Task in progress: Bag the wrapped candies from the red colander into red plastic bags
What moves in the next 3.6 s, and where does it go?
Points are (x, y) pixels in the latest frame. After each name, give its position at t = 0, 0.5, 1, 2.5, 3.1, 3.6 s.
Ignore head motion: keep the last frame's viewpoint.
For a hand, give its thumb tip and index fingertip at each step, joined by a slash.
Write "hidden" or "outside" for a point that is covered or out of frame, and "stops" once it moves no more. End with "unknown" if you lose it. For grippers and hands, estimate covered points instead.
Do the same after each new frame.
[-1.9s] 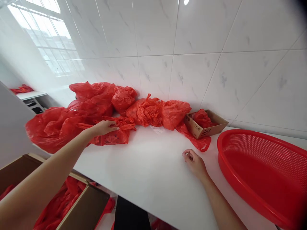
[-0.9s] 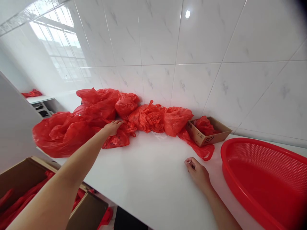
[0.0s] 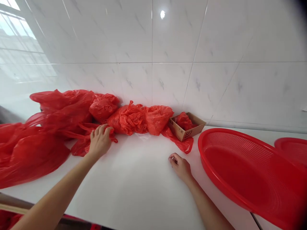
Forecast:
round bundle of red plastic bags: (158, 119) (158, 119) (156, 120) (154, 139) (148, 132) (156, 136)
small cardboard box: (188, 127) (188, 127) (188, 127) (188, 127) (188, 124) (204, 124)
flat red plastic bag: (180, 142) (180, 142) (180, 142) (180, 142) (170, 126) (178, 126)
left hand: (108, 138)/(112, 129) (142, 151)/(143, 143) (139, 149)/(138, 141) (158, 159)/(151, 141) (142, 149)/(143, 141) (147, 151)/(149, 144)
right hand: (170, 158)/(170, 161) (155, 130)/(155, 129) (160, 122)/(161, 120) (163, 142)/(161, 139) (174, 134)/(175, 130) (178, 125)/(181, 123)

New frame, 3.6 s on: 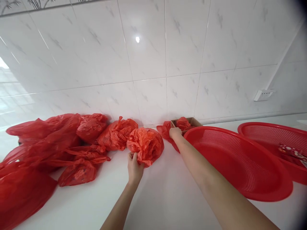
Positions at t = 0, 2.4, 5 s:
round bundle of red plastic bags: (146, 145) (152, 128) (152, 128)
flat red plastic bag: (166, 132) (173, 131) (173, 131)
red plastic colander: (278, 148) (278, 148) (244, 129)
left hand: (140, 162)/(141, 155) (145, 166)/(146, 152) unknown
right hand: (165, 131)/(168, 129) (183, 117)/(184, 115) (263, 158)/(259, 153)

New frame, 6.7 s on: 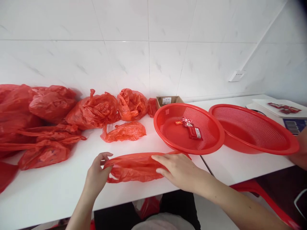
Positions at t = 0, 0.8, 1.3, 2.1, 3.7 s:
red plastic bag with loop handles: (138, 167) (135, 167) (144, 168) (144, 172) (134, 167)
red candy packet with gold emblem: (195, 132) (195, 132) (194, 133) (177, 135) (145, 163)
left hand: (111, 165)/(111, 157) (117, 176)/(117, 159) (115, 172)/(114, 160) (115, 174)/(113, 166) (115, 176)/(109, 176)
right hand: (158, 170)/(153, 160) (148, 177)/(143, 153) (191, 136)/(185, 125) (181, 123)/(163, 125) (148, 163)/(144, 154)

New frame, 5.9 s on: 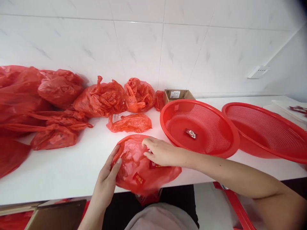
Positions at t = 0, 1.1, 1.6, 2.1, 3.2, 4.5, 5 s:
red plastic bag with loop handles: hidden (134, 172) (135, 173) (121, 163) (154, 175) (121, 159) (130, 161)
red and white patterned candy: (194, 117) (194, 117) (140, 169) hidden hidden hidden hidden
small dark and white wrapped candy: (191, 134) hidden (128, 181) hidden hidden hidden hidden
right hand: (146, 154)/(143, 152) (146, 152)/(143, 150) (187, 172)/(184, 182) (179, 109)/(167, 113) unknown

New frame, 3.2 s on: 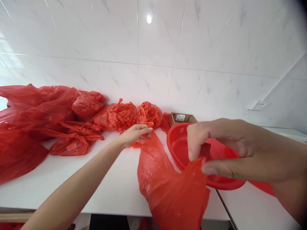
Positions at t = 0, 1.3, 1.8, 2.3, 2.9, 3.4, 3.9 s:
red plastic bag with loop handles: (166, 182) (140, 166) (142, 173) (136, 164) (135, 184) (138, 181) (135, 182)
left hand: (148, 126)/(146, 132) (153, 140)/(156, 150) (136, 148)/(147, 143) (110, 172)/(115, 171) (122, 165)/(124, 177) (122, 175)/(124, 182) (117, 177)/(118, 186)
right hand: (206, 165)/(201, 162) (162, 146)/(159, 143) (148, 144)/(143, 151) (172, 133)/(171, 142) (146, 160)/(144, 164) (149, 158)/(148, 161) (158, 151)/(157, 156)

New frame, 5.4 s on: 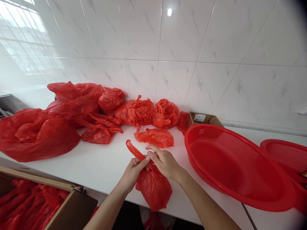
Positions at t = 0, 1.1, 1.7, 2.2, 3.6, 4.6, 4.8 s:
red plastic bag with loop handles: (153, 185) (149, 176) (147, 182) (149, 185) (152, 180) (152, 184) (145, 176)
left hand: (151, 157)/(149, 171) (147, 162)/(150, 160) (145, 169)/(147, 167) (146, 168)/(147, 168) (144, 161)/(144, 171) (154, 179)/(149, 180) (166, 208)/(170, 198)
right hand: (149, 151)/(146, 147) (153, 165)/(152, 158) (151, 168)/(148, 169) (154, 167)/(152, 169) (161, 158)/(161, 160) (169, 159)/(167, 162) (169, 160)/(167, 162)

